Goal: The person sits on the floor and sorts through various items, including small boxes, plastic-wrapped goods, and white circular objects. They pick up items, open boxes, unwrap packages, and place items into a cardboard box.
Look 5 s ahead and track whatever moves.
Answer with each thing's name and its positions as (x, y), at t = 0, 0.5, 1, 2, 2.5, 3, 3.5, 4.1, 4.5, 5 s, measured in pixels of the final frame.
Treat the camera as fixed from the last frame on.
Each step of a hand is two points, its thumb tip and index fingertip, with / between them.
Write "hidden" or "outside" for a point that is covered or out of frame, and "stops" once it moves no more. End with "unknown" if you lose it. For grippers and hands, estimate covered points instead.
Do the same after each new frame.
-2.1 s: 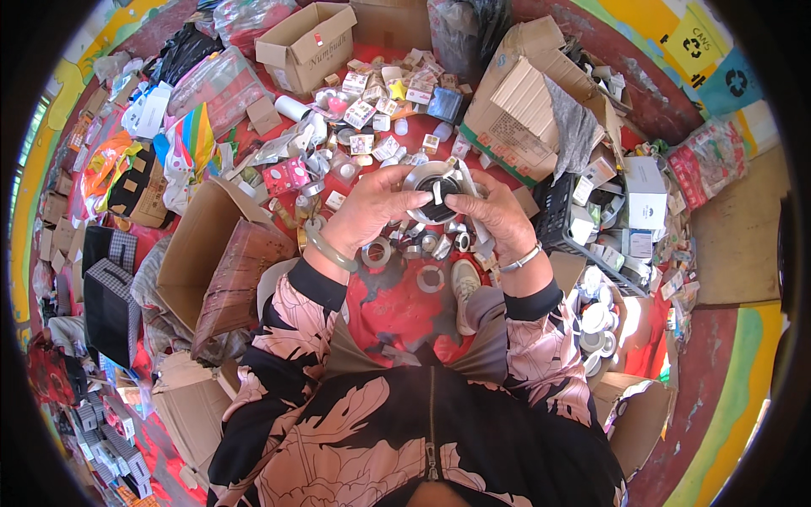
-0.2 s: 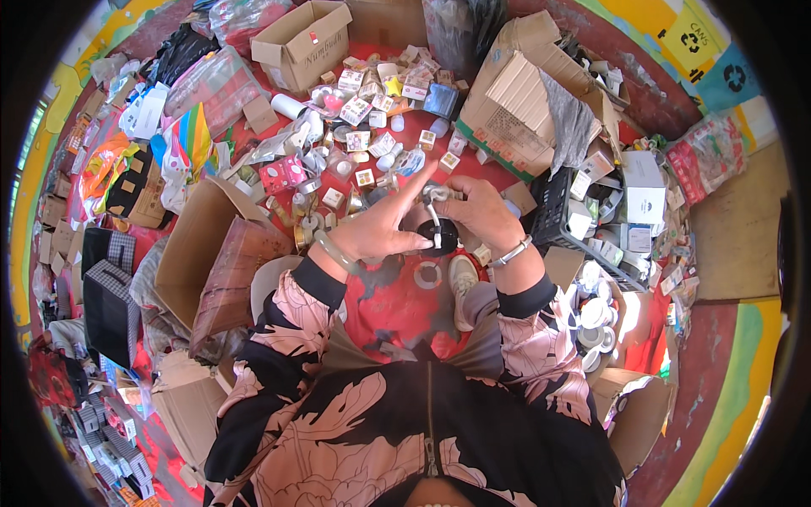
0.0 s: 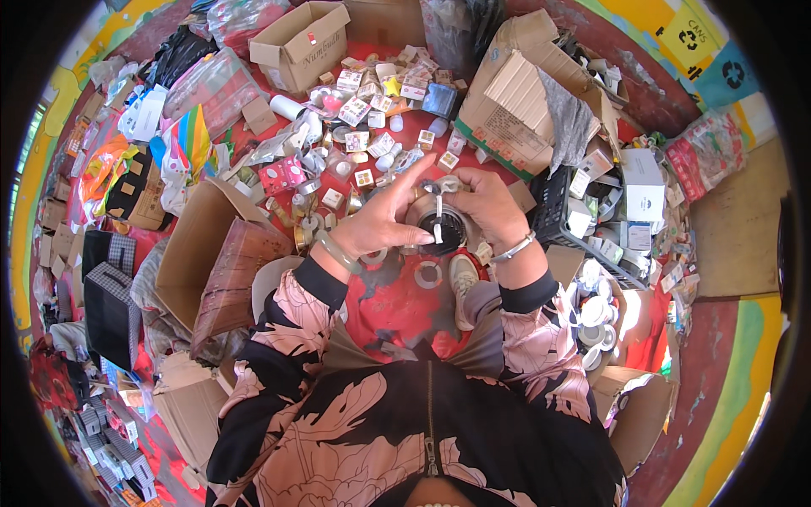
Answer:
silver downlight with black finned back: (437, 223) (415, 176) (437, 193) (378, 153) (393, 167) (414, 172) (395, 154) (450, 143) (390, 165) (416, 181)
gray wiping cloth: (471, 232) (505, 167) (474, 165) (457, 164) (418, 154) (438, 148) (459, 181) (471, 165) (439, 200) (436, 166)
left hand: (431, 243)/(435, 164) (390, 191)/(394, 136) (412, 197)/(424, 164) (352, 148)/(360, 138) (376, 155)/(387, 147) (403, 164)/(406, 153) (372, 152)/(384, 139) (403, 157)/(424, 154) (330, 145)/(392, 135) (371, 150)/(422, 148)
right hand: (445, 197)/(439, 186) (526, 146)/(516, 145) (476, 150)/(472, 161) (471, 171)/(461, 147) (417, 190)/(417, 166) (453, 161)/(452, 148) (479, 164)/(475, 152) (479, 162)/(481, 149) (451, 196)/(449, 177) (448, 171)/(451, 153)

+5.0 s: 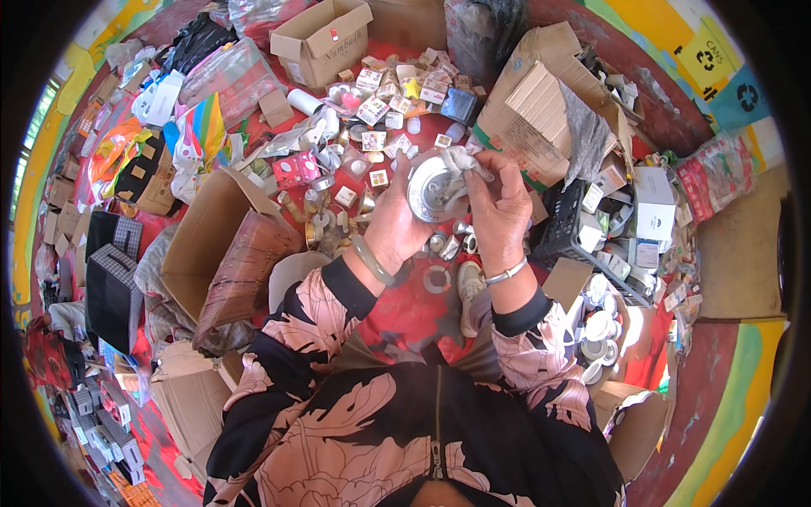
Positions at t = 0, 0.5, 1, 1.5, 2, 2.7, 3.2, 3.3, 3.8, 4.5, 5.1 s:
silver downlight with black finned back: (437, 186) (433, 186) (430, 191) (423, 185) (480, 274) (577, 389) (564, 378) (565, 377) (565, 381) hidden hidden
gray wiping cloth: (459, 172) (452, 187) (443, 188) hidden hidden hidden hidden hidden hidden (576, 367) (544, 257)
left hand: (395, 151)/(445, 153) (397, 153)/(442, 155) (402, 161)/(442, 165) (393, 187)/(418, 190) (462, 245)/(486, 243) (512, 281)/(531, 297) (442, 276)/(461, 284) (435, 276)/(454, 284) (425, 274)/(443, 279) (325, 180)/(334, 193) (366, 215)/(365, 215)
right hand: (470, 179)/(474, 160) (471, 190)/(468, 177) (457, 192)/(454, 180) (414, 236)/(412, 228) (504, 295)/(523, 273) (579, 398)/(577, 395) (564, 386)/(573, 389) (560, 383)/(574, 382) (565, 388)/(574, 388) (586, 357)/(580, 353) (543, 230)/(540, 219)

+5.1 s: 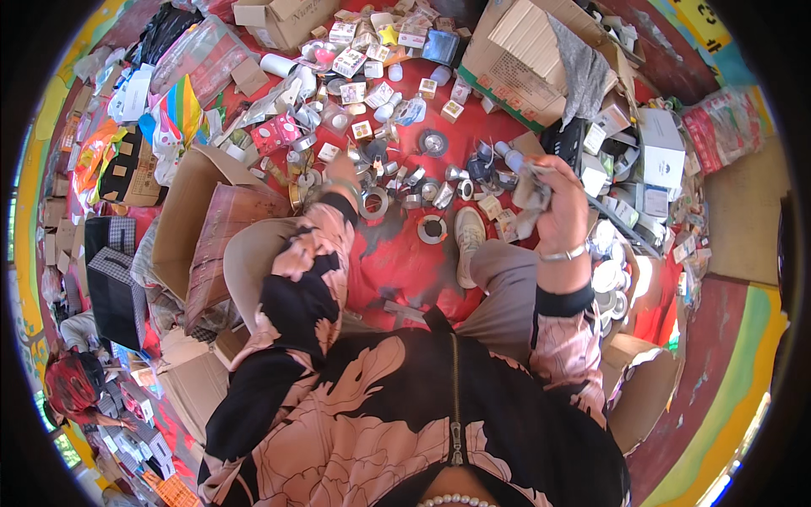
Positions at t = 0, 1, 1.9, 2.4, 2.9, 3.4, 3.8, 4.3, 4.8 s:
gray wiping cloth: (531, 194) (532, 211) (471, 190) (454, 180) (455, 180) (450, 170) (454, 176) (458, 169) (442, 177)
silver downlight with dark center ring: (414, 177) (411, 166) (482, 155) (441, 140) (449, 145) (436, 145) (447, 157) (457, 136) (422, 159)
left hand: (336, 171)/(334, 171) (411, 188)/(403, 174) (425, 154)/(412, 93) (411, 133)/(413, 96) (426, 137)/(426, 103) (420, 125)/(424, 104) (428, 133)/(433, 115) (387, 111)/(413, 111) (394, 114)/(419, 114)
right hand: (526, 163)/(521, 150) (543, 192)/(546, 189) (468, 141)/(470, 129) (449, 153)/(461, 109) (453, 151)/(470, 117) (448, 140)/(450, 116) (454, 140)/(458, 121) (464, 131)/(464, 125) (440, 143)/(434, 130)

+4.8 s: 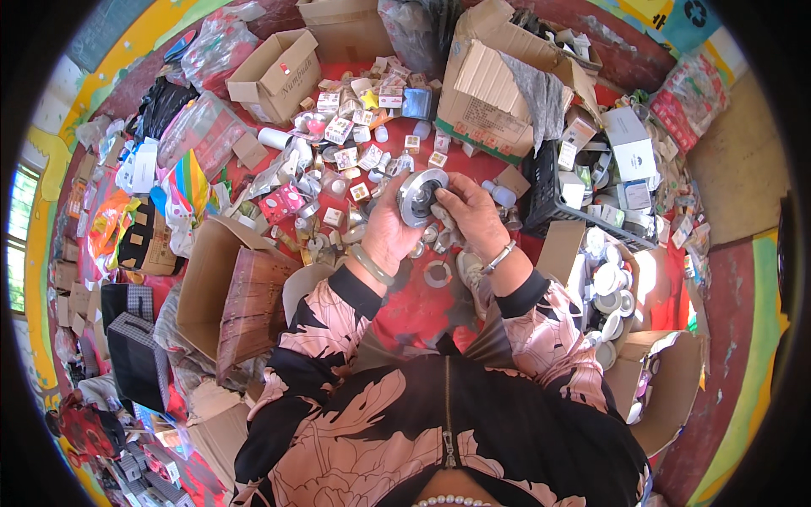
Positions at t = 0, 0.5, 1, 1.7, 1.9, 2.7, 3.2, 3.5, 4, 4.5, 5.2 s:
gray wiping cloth: (445, 219) (442, 213) (420, 165) (403, 218) (426, 181) (445, 164) (389, 163) (392, 169) (399, 196) (380, 212) (406, 188)
silver downlight with dark center ring: (422, 198) (415, 190) (395, 183) (395, 187) (405, 194) (392, 192) (391, 196) (397, 200) (380, 185) (388, 189) (386, 189)
left hand: (400, 171)/(420, 169) (387, 165)/(409, 161) (378, 165)/(399, 154) (378, 165)/(397, 162) (390, 170)/(409, 167) (376, 169)/(397, 164) (381, 169)/(400, 161) (381, 173)/(400, 166) (365, 163)/(384, 158) (364, 172)/(387, 170) (370, 167)/(395, 160)
right hand: (440, 191)/(434, 182) (444, 185)/(446, 169) (434, 169)/(427, 151) (414, 217)/(406, 212) (434, 188)/(427, 182) (463, 163)/(465, 153) (416, 184)/(401, 159) (408, 188)/(401, 173) (418, 207)/(409, 197) (396, 223)/(383, 215) (418, 197)/(410, 184)

